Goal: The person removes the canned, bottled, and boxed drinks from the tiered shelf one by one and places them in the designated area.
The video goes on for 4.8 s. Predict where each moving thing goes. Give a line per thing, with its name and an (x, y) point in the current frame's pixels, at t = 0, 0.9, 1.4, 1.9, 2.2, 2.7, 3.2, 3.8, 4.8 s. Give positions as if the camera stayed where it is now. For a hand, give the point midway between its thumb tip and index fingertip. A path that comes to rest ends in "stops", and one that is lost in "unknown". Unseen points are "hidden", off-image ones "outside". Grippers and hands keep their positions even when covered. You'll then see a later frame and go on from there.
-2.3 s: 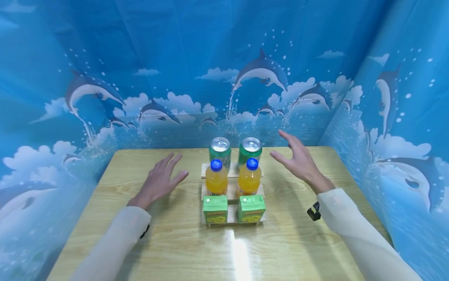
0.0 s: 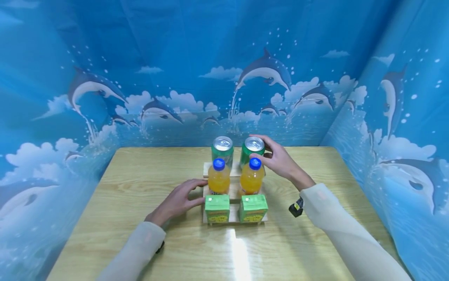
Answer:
green soda can: (253, 150) (266, 148) (280, 147) (290, 149) (295, 152) (304, 157) (307, 161) (308, 164) (306, 168)
right hand: (250, 145) (266, 140) (281, 137) (292, 139) (298, 142) (307, 148) (310, 152) (311, 154) (311, 158)

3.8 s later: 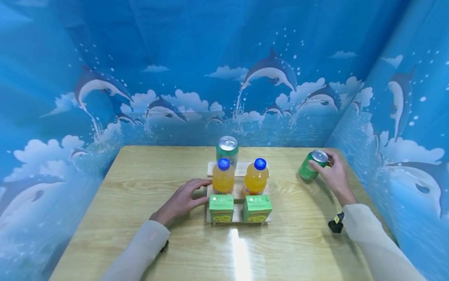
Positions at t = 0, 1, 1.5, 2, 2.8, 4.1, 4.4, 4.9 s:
right hand: (315, 155) (315, 159) (315, 160) (316, 157) (302, 144) (259, 131) (249, 132) (235, 133)

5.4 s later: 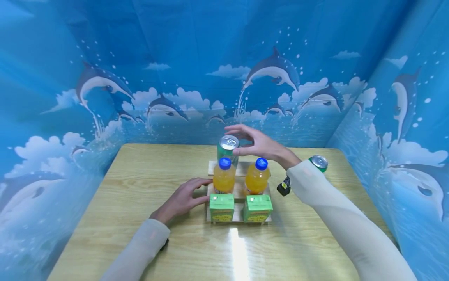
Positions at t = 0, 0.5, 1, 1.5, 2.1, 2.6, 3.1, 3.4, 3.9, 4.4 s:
green soda can: (228, 151) (228, 150) (229, 150) (235, 147) (250, 143) (263, 141) (273, 144) (277, 147) (281, 152) (283, 157)
right hand: (228, 139) (225, 145) (225, 146) (233, 142) (250, 135) (263, 133) (273, 135) (278, 137) (280, 143) (283, 149)

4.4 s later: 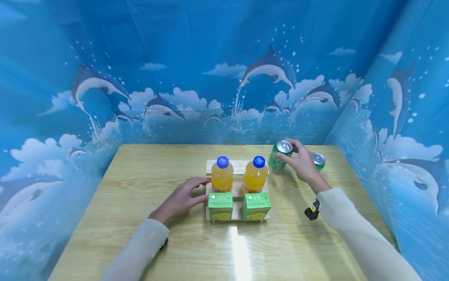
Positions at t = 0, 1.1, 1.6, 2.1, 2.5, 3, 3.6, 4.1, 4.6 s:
right hand: (281, 147) (284, 150) (285, 148) (285, 143) (284, 138) (279, 137) (273, 140) (265, 149) (256, 160)

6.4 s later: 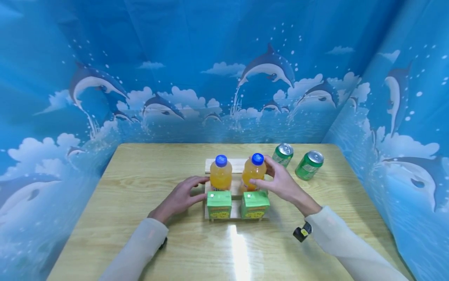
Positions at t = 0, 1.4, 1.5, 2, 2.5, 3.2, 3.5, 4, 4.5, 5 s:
orange soda bottle with blue cap: (254, 173) (281, 167) (284, 168) (296, 171) (310, 176) (323, 180) (326, 181) (332, 183) (335, 186) (335, 186)
right hand: (251, 168) (280, 159) (282, 159) (296, 163) (311, 167) (324, 171) (328, 171) (335, 173) (338, 176) (338, 176)

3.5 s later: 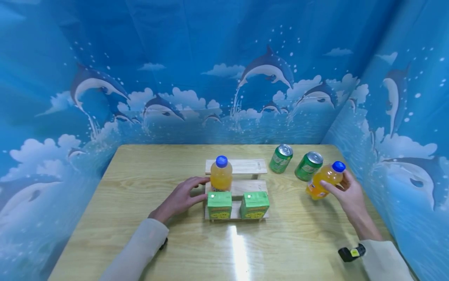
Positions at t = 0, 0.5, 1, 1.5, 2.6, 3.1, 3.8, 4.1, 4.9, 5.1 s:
orange soda bottle with blue cap: (326, 181) (331, 183) (334, 186) stops
right hand: (327, 172) (334, 173) (337, 177) (337, 177) (343, 156) (319, 151) (284, 146) (270, 148) (240, 155) (233, 158)

